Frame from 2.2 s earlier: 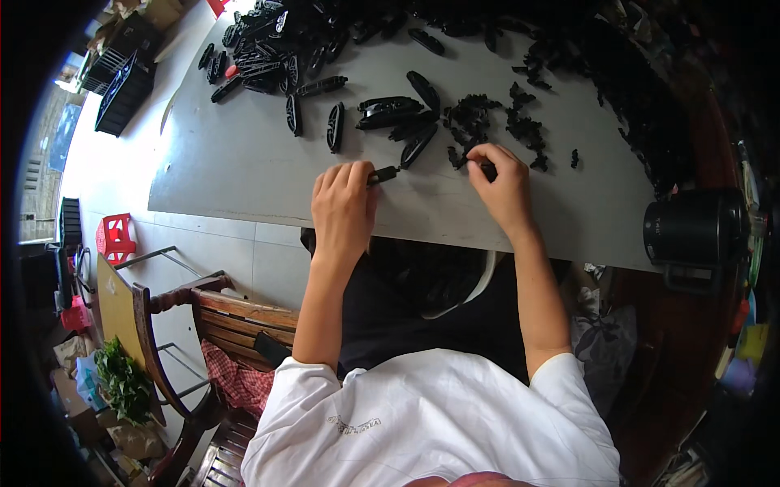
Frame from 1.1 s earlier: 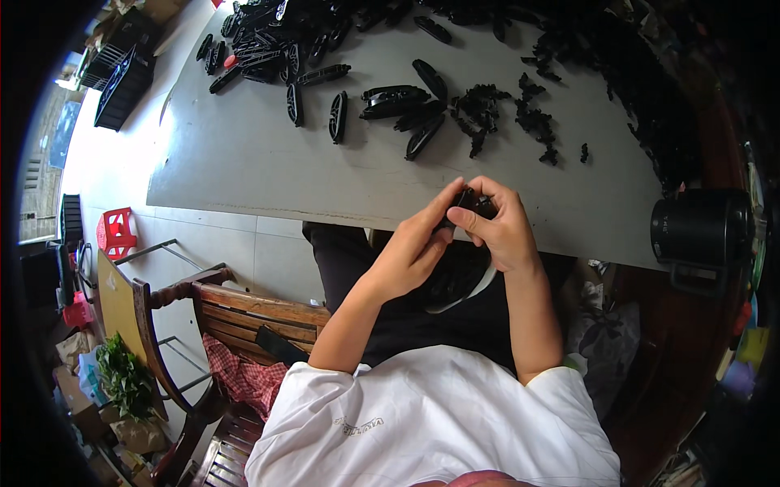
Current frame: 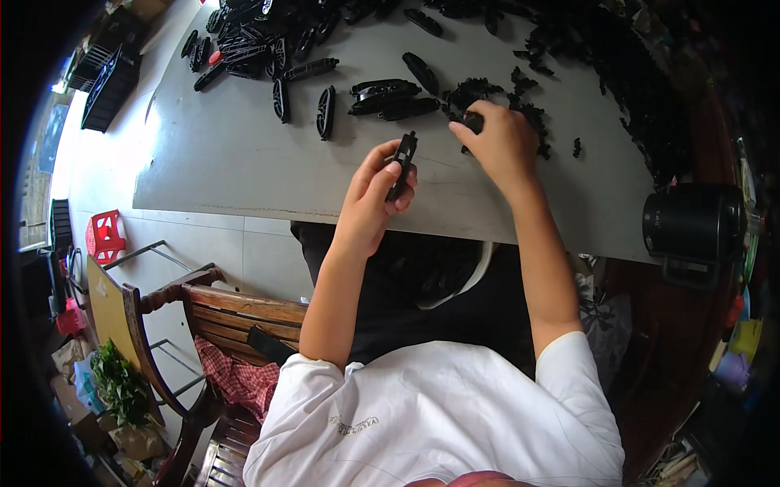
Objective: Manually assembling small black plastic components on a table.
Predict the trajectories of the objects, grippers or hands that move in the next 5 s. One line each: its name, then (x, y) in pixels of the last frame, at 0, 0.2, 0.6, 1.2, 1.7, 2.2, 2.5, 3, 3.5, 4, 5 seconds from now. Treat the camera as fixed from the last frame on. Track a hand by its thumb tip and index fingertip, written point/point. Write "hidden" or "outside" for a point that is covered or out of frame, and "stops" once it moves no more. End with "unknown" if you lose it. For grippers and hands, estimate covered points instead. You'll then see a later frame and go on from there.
black oblong plastic housing: (472, 121) (471, 136) (469, 178) (471, 256) hidden hidden hidden hidden hidden hidden hidden
black oblong plastic housing: (401, 166) (406, 163) (419, 159) (434, 267) hidden hidden hidden hidden hidden hidden hidden
black oblong plastic housing: (325, 112) (325, 112) (325, 112) (325, 112) (357, 153) (422, 186) (424, 181) (443, 194) (452, 201) (463, 144) (480, 203)
black oblong plastic housing: (409, 108) (409, 108) (409, 108) (409, 108) (409, 108) (409, 108) (409, 108) (409, 108) (409, 108) (419, 106) (439, 158)
small black toothed clip: hidden hidden (468, 142) (468, 142) (463, 158) (446, 208) (440, 212) hidden hidden hidden hidden
left hand: (393, 162)/(408, 145) (403, 165)/(413, 143) (424, 183)/(413, 131) (365, 205)/(382, 158) (353, 158)/(356, 136) (420, 191)/(426, 160) (420, 202)/(418, 155) (437, 222)/(434, 163) (446, 221)/(446, 173) (414, 131)/(416, 104) (436, 185)/(431, 130)
right hand: (464, 124)/(474, 115) (460, 120)/(466, 107) (431, 180)/(430, 173) (448, 267)/(447, 242) (467, 167)/(472, 160) (449, 214)/(448, 204) (443, 219)/(442, 209) (449, 205)/(462, 194) (451, 201)/(455, 200) (481, 137)/(478, 129) (441, 180)/(432, 174)

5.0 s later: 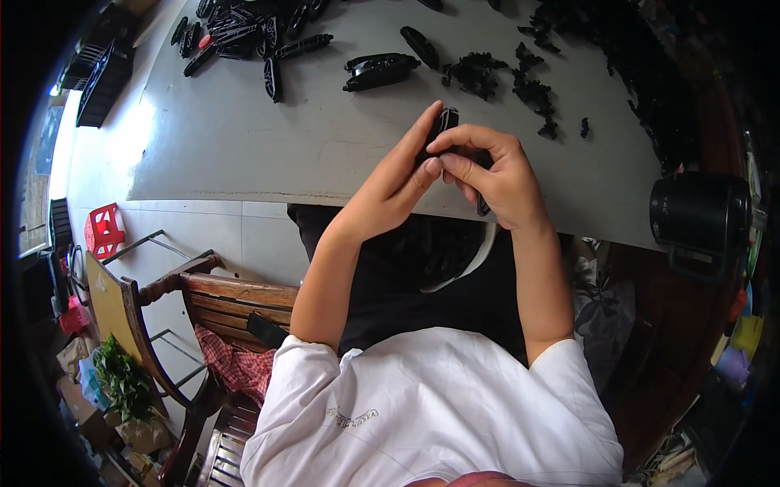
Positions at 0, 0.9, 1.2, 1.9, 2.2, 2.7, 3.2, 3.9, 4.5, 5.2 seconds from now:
black oblong plastic housing: (484, 183) (513, 127) (511, 126) (483, 194) (491, 232) hidden hidden hidden hidden hidden
black oblong plastic housing: (381, 61) (399, 58) (412, 92) (451, 126) (467, 181) (452, 242) hidden hidden hidden hidden
black oblong plastic housing: (374, 79) (374, 79) (374, 79) (374, 79) (374, 79) (374, 79) (378, 106) (472, 150) (492, 166) (524, 109)
black oblong plastic housing: hidden hidden (381, 62) (381, 62) (381, 62) (381, 62) (381, 62) (381, 62) (381, 62) (403, 91)
small black toothed clip: hidden hidden hidden (552, 129) (552, 129) (552, 129) (543, 130) (493, 178) hidden hidden
left hand: (437, 163)/(430, 106) (388, 70)/(387, 48) (400, 97)/(409, 86) (440, 157)/(441, 98) (438, 210)/(460, 150) (437, 189)/(448, 149) (382, 111)/(361, 95) (442, 150)/(451, 125) (458, 199)/(475, 142) (397, 94)/(409, 84)
right hand: (442, 158)/(433, 151) (492, 75)/(500, 74) (494, 80)/(499, 80) (453, 143)/(454, 135) (458, 185)/(464, 182) (466, 241)/(468, 225) (536, 139)/(542, 137) (478, 182)/(476, 178) (471, 174)/(478, 166) (487, 112)/(488, 116)

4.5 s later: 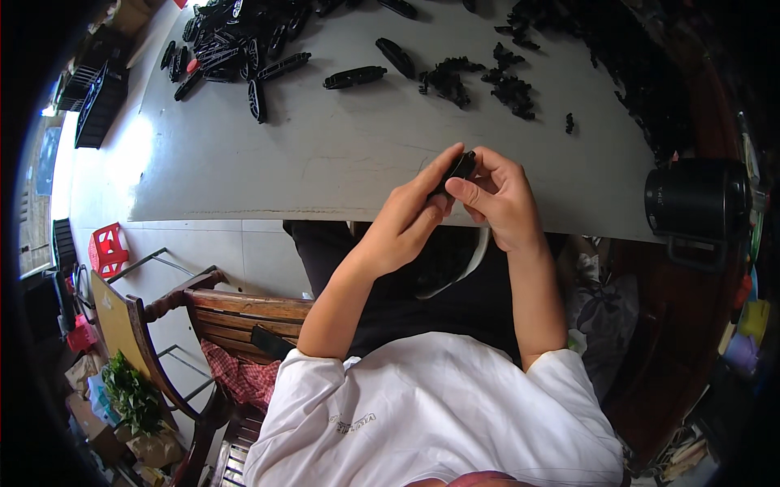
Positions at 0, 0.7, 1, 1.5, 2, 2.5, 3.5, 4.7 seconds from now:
black oblong plastic housing: (455, 174) (495, 114) (481, 151) (462, 164) (465, 156) (478, 149) (448, 169) hidden
black oblong plastic housing: (355, 77) (378, 104) (406, 131) (406, 135) (429, 163) hidden hidden hidden
black oblong plastic housing: (284, 66) (284, 66) (284, 66) (284, 66) (284, 66) (290, 62) (406, 138) hidden
small black toothed clip: hidden (464, 123) (437, 152) (427, 157) hidden hidden hidden hidden
left hand: (439, 206)/(453, 149) (373, 107)/(386, 96) (400, 132)/(418, 114) (401, 144)/(412, 117) (429, 185)/(426, 129) (292, 77)/(286, 47) (407, 171)/(407, 115) (386, 72)/(376, 62)
right hand: (449, 181)/(457, 172) (464, 117)/(467, 120) (443, 155)/(444, 154) (434, 165)/(437, 164) (428, 156)/(448, 155) (470, 112)/(470, 112) (414, 162)/(416, 140) (562, 122)/(571, 128)

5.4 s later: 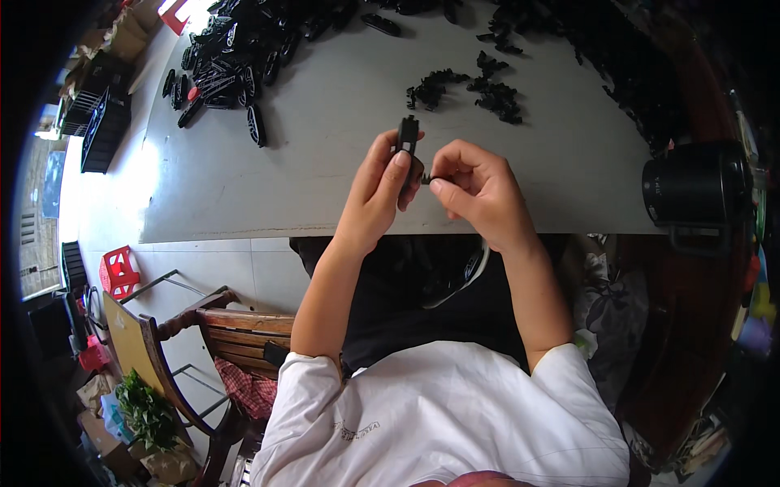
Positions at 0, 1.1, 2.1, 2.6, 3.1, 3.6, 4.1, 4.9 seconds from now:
black oblong plastic housing: (406, 152) (436, 179) (435, 102) (410, 150) (409, 167) (453, 171) (477, 123) (491, 164)
black oblong plastic housing: (256, 124) (256, 124) (308, 133) (351, 148) (371, 153) (443, 170) hidden hidden
bunch of black plastic housings: hidden hidden hidden hidden (223, 88) (223, 88) (264, 47) (307, 148)
small black toothed clip: hidden (408, 99) (407, 112) (378, 158) hidden hidden hidden hidden
left hand: (405, 151)/(422, 134) (433, 202)/(427, 147) (313, 141)/(309, 126) (354, 153)/(365, 139) (380, 175)/(368, 127) (335, 106)/(319, 72) (320, 47)/(303, 26) (362, 184)/(359, 145)
right hand: (433, 185)/(435, 176) (451, 169)/(451, 177) (426, 108)/(424, 96) (385, 160)/(390, 156) (384, 165)/(389, 165) (451, 139)/(454, 152) (455, 106)/(460, 98) (462, 155)/(467, 140)

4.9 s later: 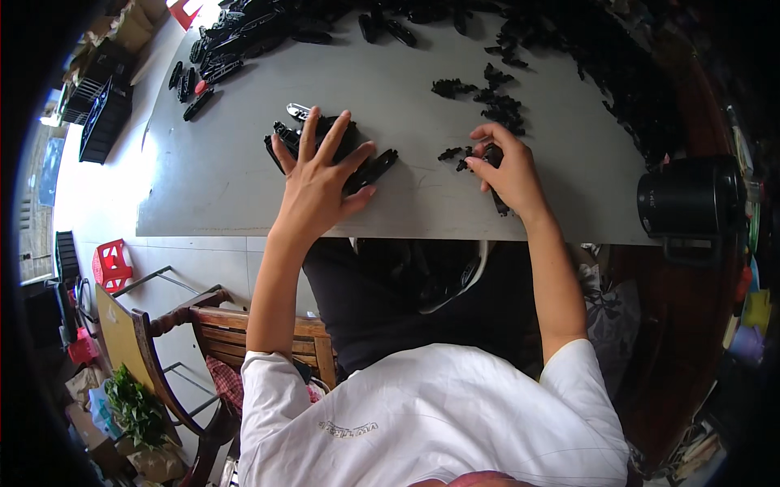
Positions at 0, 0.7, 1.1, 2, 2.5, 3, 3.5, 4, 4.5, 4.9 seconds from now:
black oblong plastic housing: (496, 174) (496, 170) (476, 185) (486, 213) (486, 239) (484, 250) (479, 293) (471, 295) (469, 296) hidden
black oblong plastic housing: (373, 170) (413, 181) (451, 178) (452, 189) (447, 219) (444, 225) (451, 280) (445, 286) (441, 280) (431, 288)
left hand: (368, 188)/(367, 149) (421, 187)/(414, 165) (449, 189)/(448, 170) (448, 221)/(449, 163) (450, 243)/(442, 187) (449, 254)/(435, 195) (448, 309)/(448, 257) (444, 308)/(441, 264) (438, 301)/(437, 254) (405, 263)/(412, 230)
right hand: (467, 164)/(473, 150) (474, 166)/(484, 163) (468, 181)/(474, 171) (457, 209)/(454, 193) (453, 227)/(459, 230) (451, 245)/(456, 246) (449, 294)/(457, 287) (443, 294)/(453, 279) (442, 282)/(449, 283) (443, 270)/(447, 256)

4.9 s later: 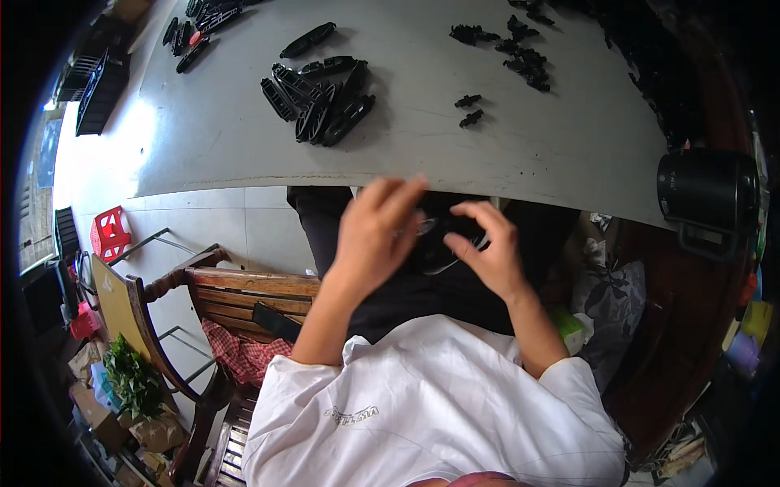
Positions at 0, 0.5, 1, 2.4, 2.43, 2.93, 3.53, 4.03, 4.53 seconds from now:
black oblong plastic housing: (349, 121) (381, 140) (441, 156) (488, 158) (485, 160) (476, 158) (494, 36) (475, 137) (468, 177)
black oblong plastic housing: hidden (353, 83) (353, 83) (399, 124) (402, 124) (434, 154) hidden hidden hidden
black oblong plastic housing: (328, 66) (328, 66) (328, 66) (328, 66) (328, 66) (328, 66) (333, 56) (383, 88) (434, 128)
small black toothed clip: (470, 118) (458, 135) hidden hidden hidden hidden hidden hidden hidden
small black toothed clip: (468, 101) (468, 101) (468, 101) (445, 143) (440, 146) hidden hidden hidden hidden
left hand: (412, 218)/(421, 181) (372, 156)/(365, 134) (440, 188)/(431, 123) (389, 134)/(399, 105) (392, 136)/(401, 106) (430, 176)/(429, 119) (322, 61)/(325, 37) (400, 101)/(390, 70) (413, 170)/(426, 100)
right hand: (453, 228)/(458, 212) (454, 145)/(464, 143) (453, 185)/(445, 176) (449, 152)/(450, 148) (446, 156)/(447, 151) (432, 154)/(446, 137) (496, 38)/(500, 30) (442, 90)/(441, 90) (427, 136)/(435, 139)

